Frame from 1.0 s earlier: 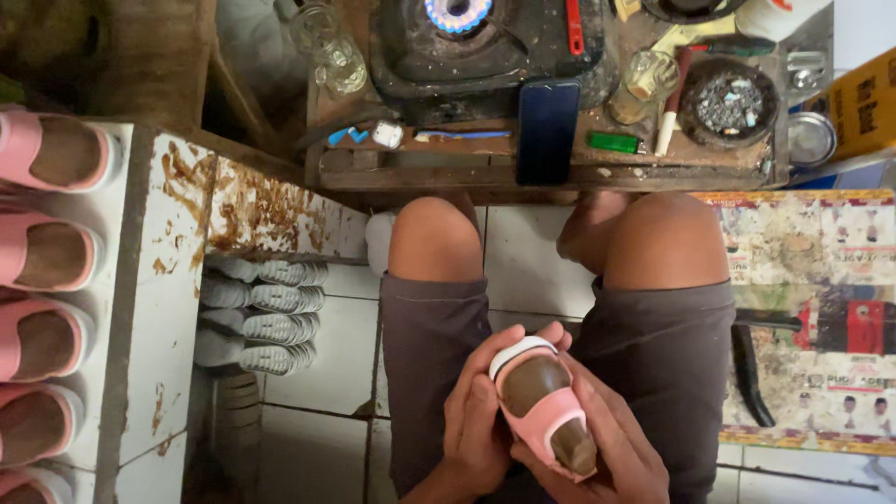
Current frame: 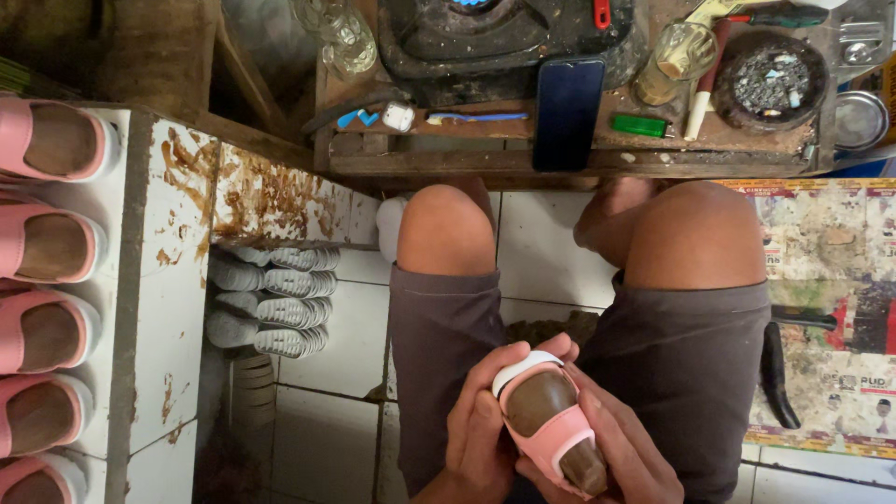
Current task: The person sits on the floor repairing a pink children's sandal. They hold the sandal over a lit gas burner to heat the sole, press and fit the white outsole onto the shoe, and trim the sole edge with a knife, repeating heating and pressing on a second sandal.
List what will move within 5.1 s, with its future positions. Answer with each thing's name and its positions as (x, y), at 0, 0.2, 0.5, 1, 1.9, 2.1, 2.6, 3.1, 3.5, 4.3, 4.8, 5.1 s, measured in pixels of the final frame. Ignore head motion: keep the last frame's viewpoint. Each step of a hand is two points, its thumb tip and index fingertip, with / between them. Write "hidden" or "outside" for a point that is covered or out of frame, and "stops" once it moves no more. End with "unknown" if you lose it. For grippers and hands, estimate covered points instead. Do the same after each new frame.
pink sandal with white sole on a last: (549, 423) (554, 426) (562, 423) (585, 441) outside outside outside outside (591, 321) (612, 238) (580, 365) (580, 406)
left hand: (479, 397)/(524, 346) (480, 399)/(525, 351) (491, 400)/(531, 353) (509, 428)/(542, 376) (583, 490)/(633, 449) (568, 449)/(616, 442) (546, 454)/(587, 452) outside/(594, 459) (627, 373)/(591, 252) (642, 252)/(630, 209) (574, 396)/(565, 280) (565, 406)/(575, 316)
right hand: (522, 458)/(584, 385) (524, 454)/(587, 385) (527, 447)/(585, 369) (529, 452)/(543, 369) outside/(676, 472) outside/(667, 453) outside/(643, 457) outside/(641, 421) (581, 427)/(640, 336) (640, 272)/(668, 224) (583, 447)/(603, 357) (655, 418)/(657, 351)

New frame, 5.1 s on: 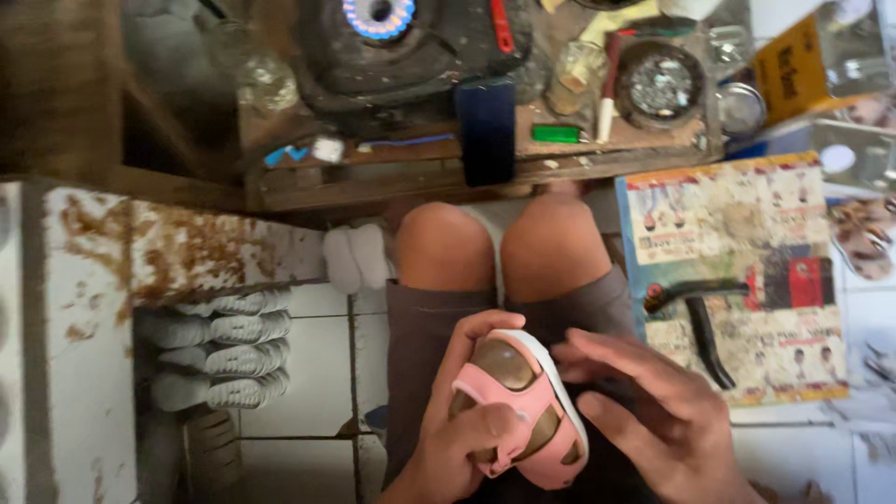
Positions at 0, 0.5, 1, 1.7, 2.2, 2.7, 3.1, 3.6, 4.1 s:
pink sandal with white sole on a last: (521, 409) (529, 421) (532, 413) (590, 384) (520, 373) (523, 379) (521, 370) (525, 376) (525, 366)
black T-shaped hand tool: (697, 314) (697, 314) (697, 314) (697, 314) (691, 324) (679, 354) (700, 407) (711, 453) (712, 469)
left hand: (505, 412)/(510, 324) (561, 470)/(550, 373) (552, 448)/(533, 347) (579, 398)/(590, 354) (480, 354)/(505, 305) (528, 371)/(530, 329) (508, 359)/(530, 318) (486, 334)/(517, 299) (460, 317)/(495, 292)
right hand: (594, 407)/(587, 344) (582, 415)/(582, 372) (596, 419)/(583, 371) (613, 444)/(629, 321) (682, 329)/(689, 297) (593, 374)/(569, 345) (623, 422)/(596, 384) (636, 466)/(602, 433) (670, 481)/(620, 436)

